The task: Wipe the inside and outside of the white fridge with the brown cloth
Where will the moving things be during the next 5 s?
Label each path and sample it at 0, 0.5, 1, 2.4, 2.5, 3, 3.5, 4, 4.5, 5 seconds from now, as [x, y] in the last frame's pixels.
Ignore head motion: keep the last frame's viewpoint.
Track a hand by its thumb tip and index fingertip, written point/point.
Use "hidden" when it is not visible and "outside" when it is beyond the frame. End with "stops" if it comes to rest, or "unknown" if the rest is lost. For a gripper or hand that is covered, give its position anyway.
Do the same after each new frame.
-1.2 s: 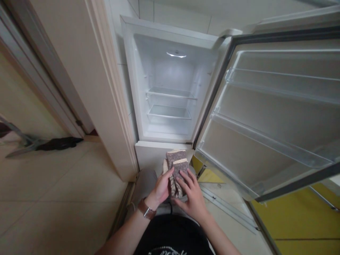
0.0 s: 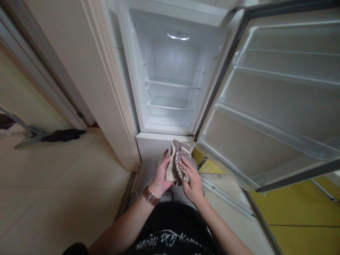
brown patterned cloth: [178, 162] [176, 168] [182, 175] [179, 174] [178, 172] [180, 179] [181, 178] [179, 177] [177, 177] [181, 180]
left hand: [172, 156]/[173, 150] [174, 156]/[180, 157] [182, 163]/[186, 161] [175, 156]/[186, 163] [172, 154]/[184, 160] [181, 162]/[189, 168] [183, 171]/[183, 162] [179, 165]/[177, 151] [182, 167]/[182, 148] [180, 168]/[181, 149]
right hand: [183, 176]/[178, 162] [180, 174]/[178, 161] [192, 162]/[192, 165] [192, 166]/[192, 165] [194, 172]/[194, 171] [186, 159]/[187, 160] [194, 168]/[197, 164] [193, 171]/[193, 165] [187, 164]/[186, 162] [189, 162]/[189, 160]

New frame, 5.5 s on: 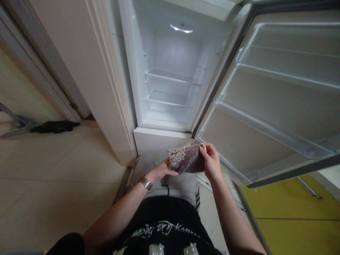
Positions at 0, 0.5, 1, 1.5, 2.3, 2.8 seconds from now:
brown patterned cloth: [186, 159] [187, 165] [194, 160] [189, 163] [186, 161] [177, 168]
left hand: [178, 176]/[180, 160] [175, 156]/[181, 158] [178, 163]/[177, 152] [177, 156]/[173, 157] [181, 155]/[173, 141] [171, 163]/[173, 161]
right hand: [200, 147]/[201, 148] [198, 152]/[200, 148] [210, 153]/[212, 150] [206, 162]/[209, 157] [197, 146]/[201, 146] [184, 168]/[185, 160]

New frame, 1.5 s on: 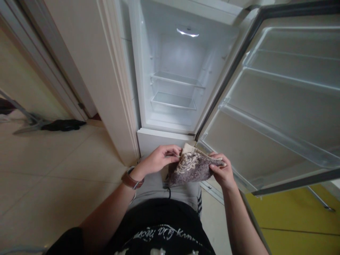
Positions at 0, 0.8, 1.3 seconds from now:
brown patterned cloth: [192, 166] [189, 163] [179, 170]
left hand: [180, 158]/[177, 159] [184, 157]/[176, 143] [174, 164]/[176, 163]
right hand: [210, 165]/[212, 161] [201, 149]/[205, 149] [186, 171]/[188, 162]

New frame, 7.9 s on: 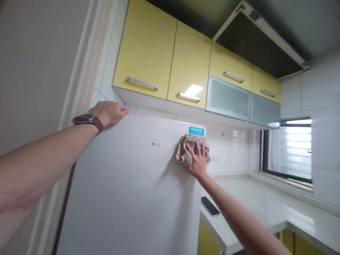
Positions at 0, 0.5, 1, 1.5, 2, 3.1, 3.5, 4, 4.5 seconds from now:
brown patterned cloth: [191, 151] [189, 118] stops
left hand: [130, 109]/[121, 115] [124, 109]/[118, 112] [122, 109]/[115, 111] stops
right hand: [184, 162]/[187, 145] [187, 123]/[191, 121] [187, 122]/[192, 118] stops

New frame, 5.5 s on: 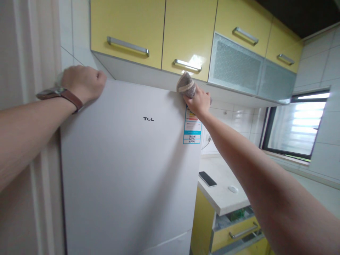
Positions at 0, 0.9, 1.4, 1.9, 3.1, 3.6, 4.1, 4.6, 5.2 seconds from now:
brown patterned cloth: [188, 87] [188, 87] [188, 87] [189, 90] [173, 97] [166, 89] [158, 81] [157, 80] [159, 85]
right hand: [184, 94]/[190, 88] [185, 94]/[190, 88] [185, 94]/[190, 88] [186, 96]/[191, 89] [169, 118]/[168, 101] unknown

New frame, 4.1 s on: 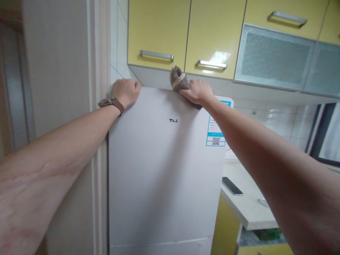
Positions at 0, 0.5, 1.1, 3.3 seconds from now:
brown patterned cloth: [183, 84] [183, 83] [184, 88] [124, 187]
left hand: [138, 83]/[135, 88] [137, 82]/[133, 88] [137, 83]/[134, 88] [146, 84]/[140, 92]
right hand: [179, 89]/[185, 85] [180, 89]/[186, 89] [179, 95]/[184, 85] [120, 205]/[111, 198]

